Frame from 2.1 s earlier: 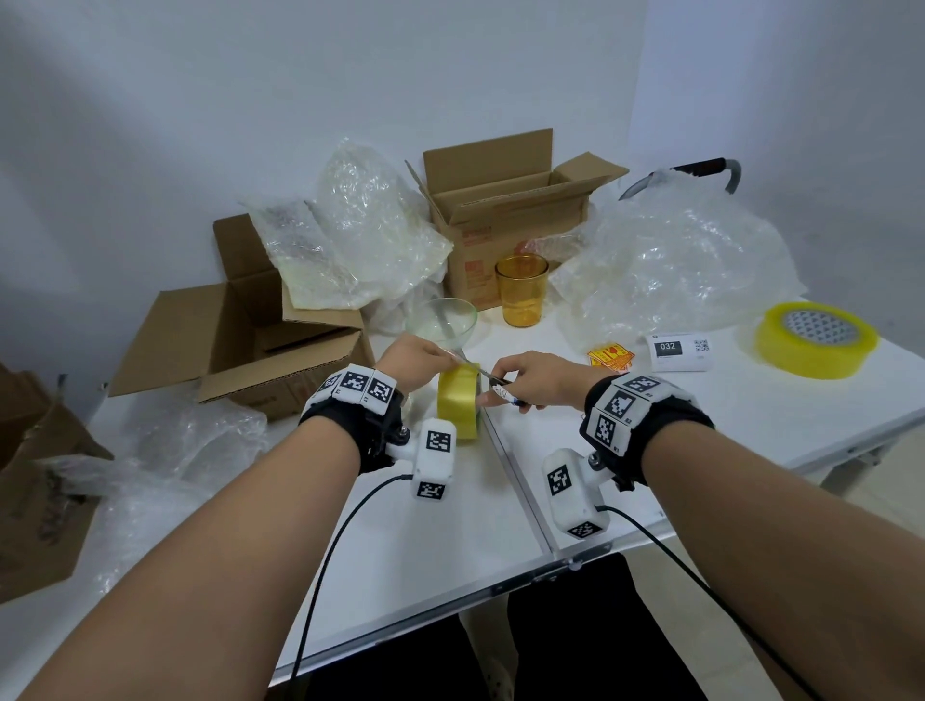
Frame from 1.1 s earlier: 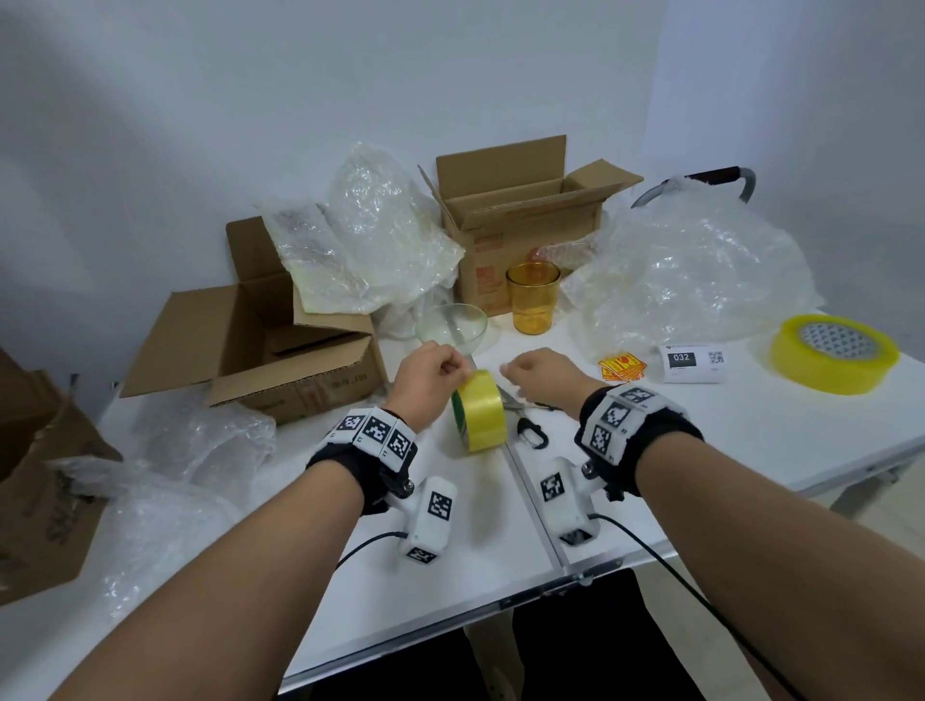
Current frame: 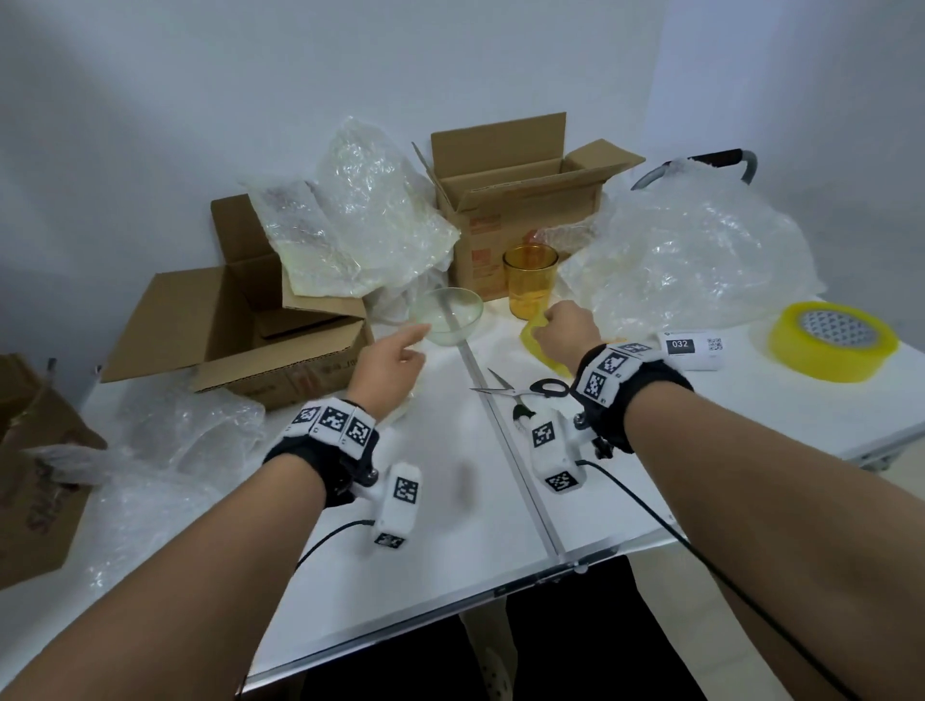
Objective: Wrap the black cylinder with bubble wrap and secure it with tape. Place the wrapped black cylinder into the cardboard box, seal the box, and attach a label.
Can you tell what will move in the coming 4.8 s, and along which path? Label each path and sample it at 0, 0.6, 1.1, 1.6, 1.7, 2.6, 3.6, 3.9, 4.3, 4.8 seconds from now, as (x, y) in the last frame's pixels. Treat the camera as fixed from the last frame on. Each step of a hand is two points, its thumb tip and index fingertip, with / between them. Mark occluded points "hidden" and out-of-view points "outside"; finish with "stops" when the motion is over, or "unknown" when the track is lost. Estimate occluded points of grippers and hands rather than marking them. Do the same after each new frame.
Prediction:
small yellow tape roll: (542, 340) (522, 349) (515, 360) (521, 340) (521, 340) (521, 340) (521, 340) hidden hidden hidden
bubble-wrapped black cylinder: hidden (408, 385) (437, 372) (426, 380) (419, 385) (259, 277) (208, 278) (259, 206) (473, 140) (590, 223)
small SHARKFIT cardboard box: (35, 480) (35, 480) (35, 480) (35, 480) (35, 480) (35, 480) outside (44, 209) (324, 202) (478, 329)
left hand: (419, 351)/(426, 320) (428, 407)/(399, 357) (445, 397)/(430, 337) (445, 380)/(442, 362) (429, 374)/(442, 376) (137, 277)/(161, 265) (7, 369)/outside (38, 276)/(24, 182) (294, 254)/(330, 169) (434, 356)/(506, 313)
right hand: (540, 330)/(540, 339) (526, 367)/(532, 357) (481, 325)/(493, 337) (431, 364)/(434, 373) (426, 360)/(440, 372) (278, 239)/(287, 266) (230, 245)/(233, 272) (274, 186)/(313, 195) (479, 138)/(522, 137) (596, 228)/(625, 215)

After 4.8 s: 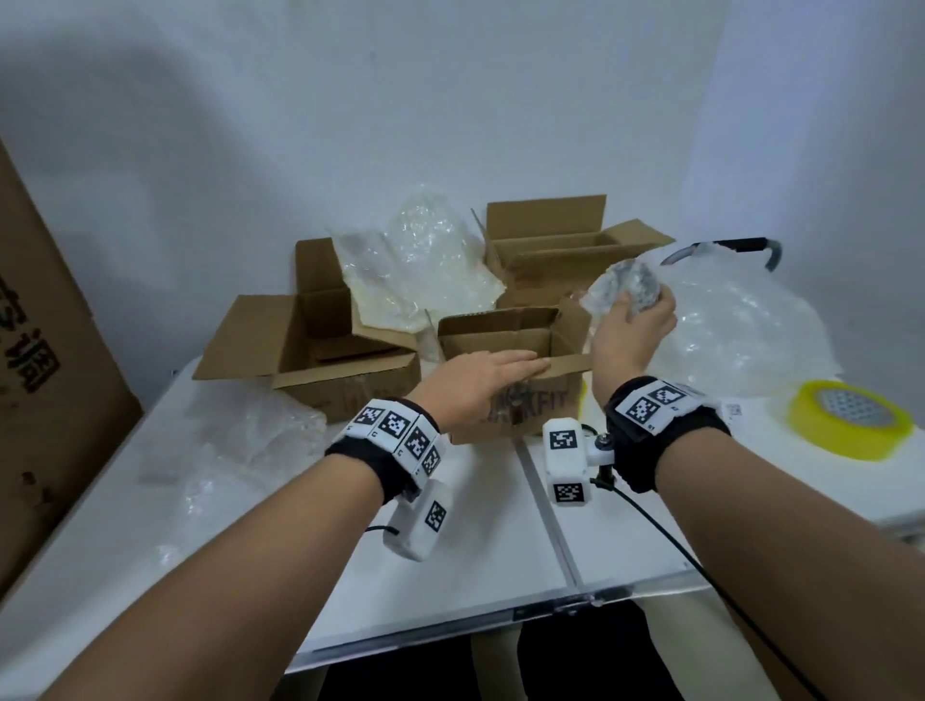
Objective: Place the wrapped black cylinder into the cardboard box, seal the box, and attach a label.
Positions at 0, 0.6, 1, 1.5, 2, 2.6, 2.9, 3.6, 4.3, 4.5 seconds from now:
bubble-wrapped black cylinder: (624, 289) (564, 277) (534, 311) (580, 336) (608, 345) (625, 368) (632, 362) (548, 390) (501, 405) (486, 412)
small SHARKFIT cardboard box: (513, 373) (477, 405) (481, 406) (497, 409) (500, 416) (519, 423) (515, 419) (515, 419) (501, 421) (505, 422)
left hand: (481, 388)/(546, 357) (459, 436)/(506, 406) (496, 418)/(481, 413) (507, 429)/(524, 412) (513, 453)/(512, 420) (527, 459)/(529, 430) (521, 460)/(509, 435) (524, 429)/(492, 373) (516, 436)/(480, 371) (517, 437)/(482, 372)
right hand: (629, 293)/(655, 285) (583, 277)/(606, 255) (558, 303)/(580, 285) (594, 328)/(617, 322) (610, 335)/(634, 325) (627, 360)/(644, 356) (639, 354)/(658, 346) (539, 374)/(544, 361) (514, 390)/(504, 391) (536, 384)/(524, 398)

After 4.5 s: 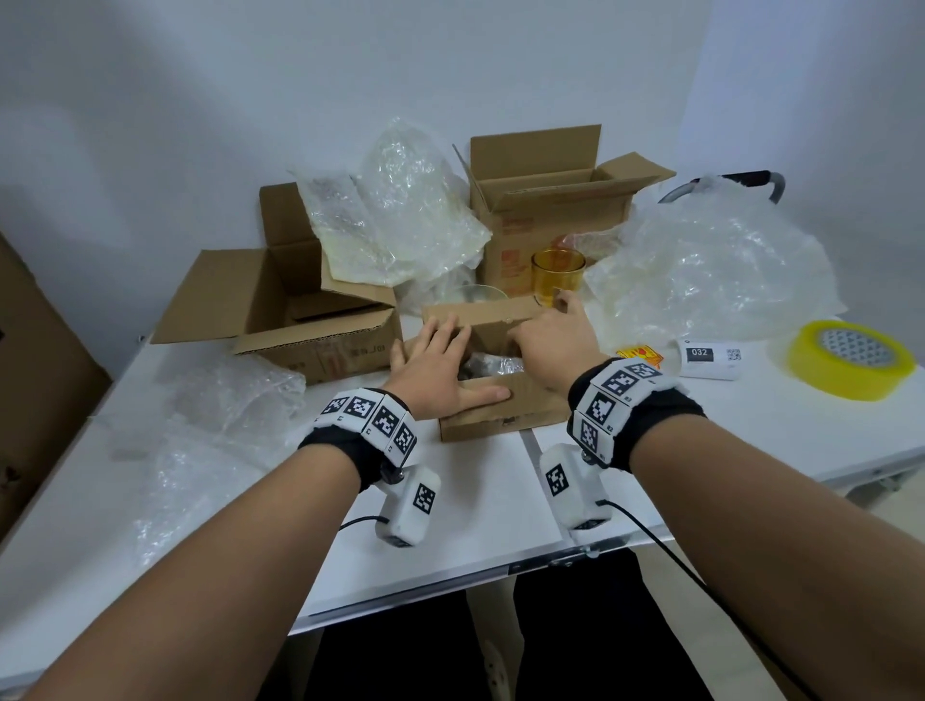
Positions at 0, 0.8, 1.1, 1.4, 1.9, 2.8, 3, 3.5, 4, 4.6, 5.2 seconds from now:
small SHARKFIT cardboard box: (494, 377) (458, 388) (442, 387) (433, 390) (428, 381) (428, 381) (428, 381) (428, 381) (428, 381) (428, 381) (450, 396)
small bubble wrap sheet: (214, 437) (214, 437) (214, 437) (214, 437) (209, 420) (98, 397) (69, 358) (280, 215) (447, 213) (471, 316) (462, 326)
left hand: (508, 392)/(469, 325) (472, 402)/(443, 331) (454, 394)/(426, 330) (402, 340)/(405, 322) (254, 420)/(216, 375) (85, 417)/(101, 394) (69, 391)/(85, 347) (190, 263)/(144, 162) (349, 214)/(308, 151) (406, 355)/(425, 323) (452, 407)/(433, 355)
right hand: (527, 335)/(515, 351) (490, 333)/(488, 308) (470, 334)/(474, 312) (429, 287)/(423, 267) (288, 316)/(273, 302) (146, 384)/(193, 315) (153, 361)/(194, 279) (415, 225)/(404, 156) (564, 234)/(571, 164) (543, 315)/(513, 268) (492, 323)/(507, 297)

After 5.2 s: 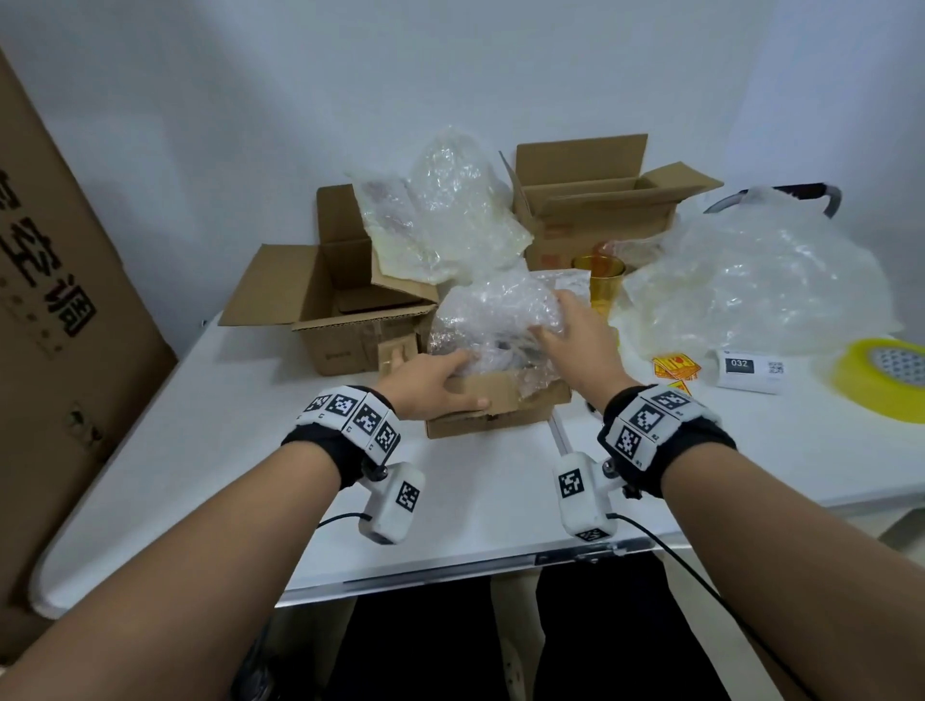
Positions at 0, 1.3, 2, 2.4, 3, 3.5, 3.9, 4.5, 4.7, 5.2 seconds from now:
small SHARKFIT cardboard box: (488, 387) (541, 387) (541, 387) (541, 387) (540, 388) (528, 376) (518, 371) (520, 372) (520, 370) (528, 375)
small bubble wrap sheet: (503, 322) (560, 335) (568, 350) (561, 353) (563, 357) (535, 341) stops
left hand: (489, 399)/(472, 351) (544, 362)/(543, 317) (542, 353)/(532, 331) (535, 359)/(534, 358) (558, 407)/(532, 360) (544, 397)/(530, 353) (460, 335)/(457, 291) (515, 334)/(501, 305) (530, 419)/(524, 348) (496, 370)/(507, 352)
right hand: (531, 322)/(547, 298) (574, 354)/(569, 361) (589, 343)/(587, 321) (568, 352)/(586, 386) (585, 349)/(637, 298) (538, 381)/(551, 349) (530, 384)/(545, 352) (531, 387)/(544, 356) (532, 387)/(544, 353) (575, 326)/(564, 355)

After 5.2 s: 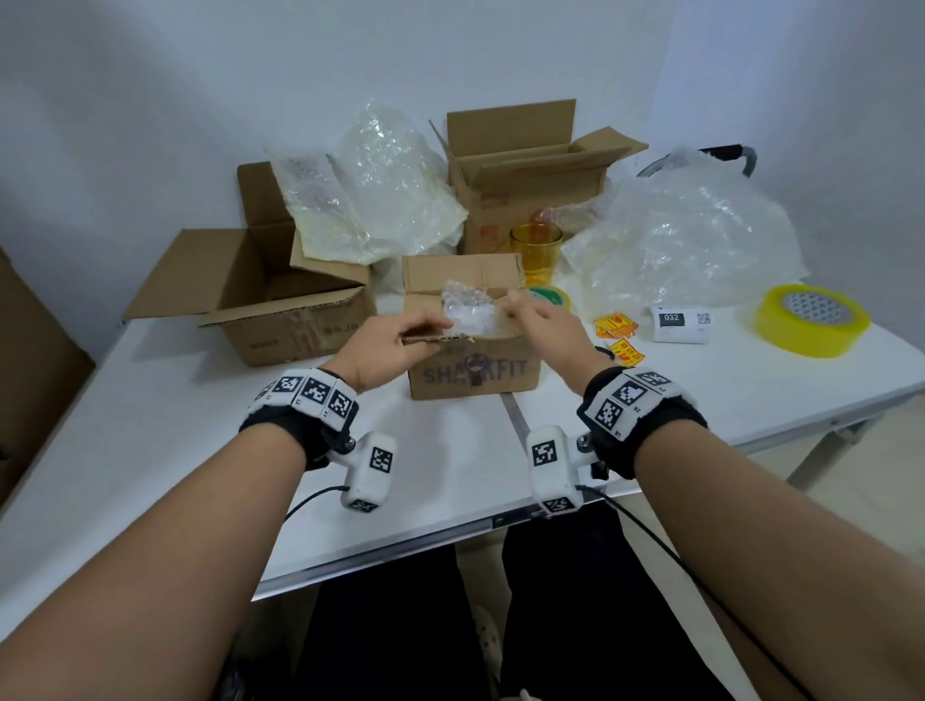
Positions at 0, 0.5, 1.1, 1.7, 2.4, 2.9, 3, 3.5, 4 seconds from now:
left hand: (440, 341)/(449, 323) (428, 306)/(422, 288) (429, 317)/(411, 282) (430, 315)/(436, 298) (459, 335)/(454, 304) (460, 348)/(451, 305) (459, 348)/(450, 305) (460, 341)/(457, 300) (457, 334)/(456, 295)
right hand: (513, 290)/(506, 321) (534, 291)/(533, 279) (517, 256)/(539, 244) (521, 291)/(515, 277) (496, 293)/(493, 297) (482, 293)/(484, 296) (471, 296)/(476, 299) (504, 279)/(487, 288) (520, 311)/(516, 298)

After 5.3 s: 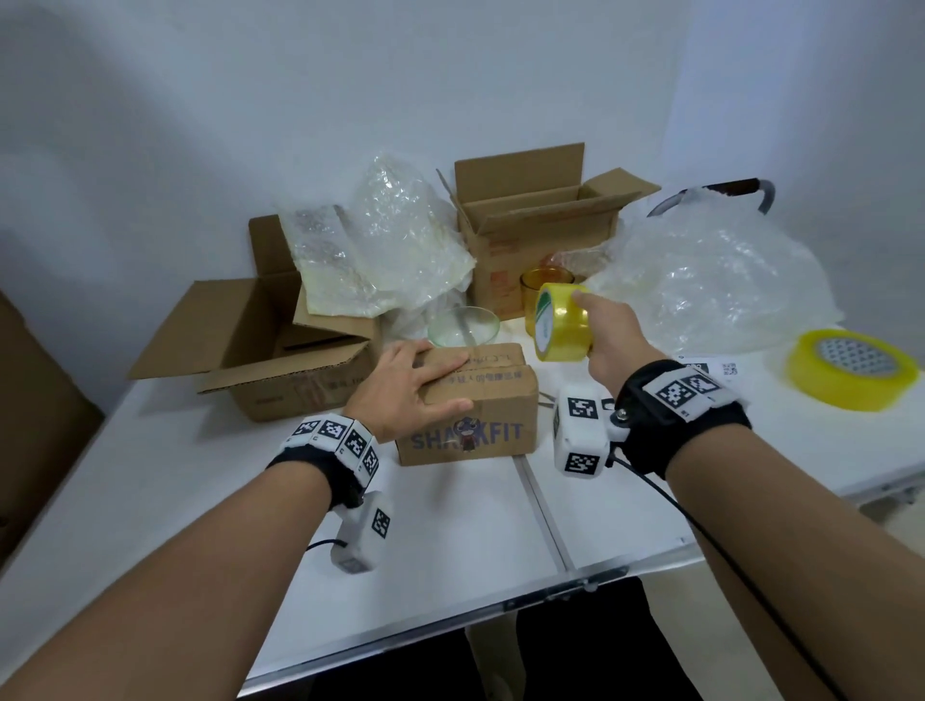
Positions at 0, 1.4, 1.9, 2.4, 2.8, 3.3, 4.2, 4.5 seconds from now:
small yellow tape roll: (561, 321) (566, 328) (552, 320) (518, 314) (515, 316) (505, 316) (425, 332) (431, 330)
small SHARKFIT cardboard box: (468, 405) (481, 415) (480, 415) (480, 417) (478, 417) (473, 420) (419, 432) (422, 431)
left hand: (467, 403)/(462, 352) (484, 417)/(480, 360) (477, 388)/(481, 357) (467, 383)/(479, 359) (460, 396)/(445, 345) (444, 421)/(440, 367) (391, 397)/(362, 368) (372, 396)/(384, 376)
right hand: (567, 291)/(574, 301) (577, 314)/(576, 312) (544, 313)/(530, 318) (521, 303)/(503, 301) (518, 309)/(502, 312) (511, 309)/(495, 310) (442, 319)/(425, 322) (438, 308)/(431, 314)

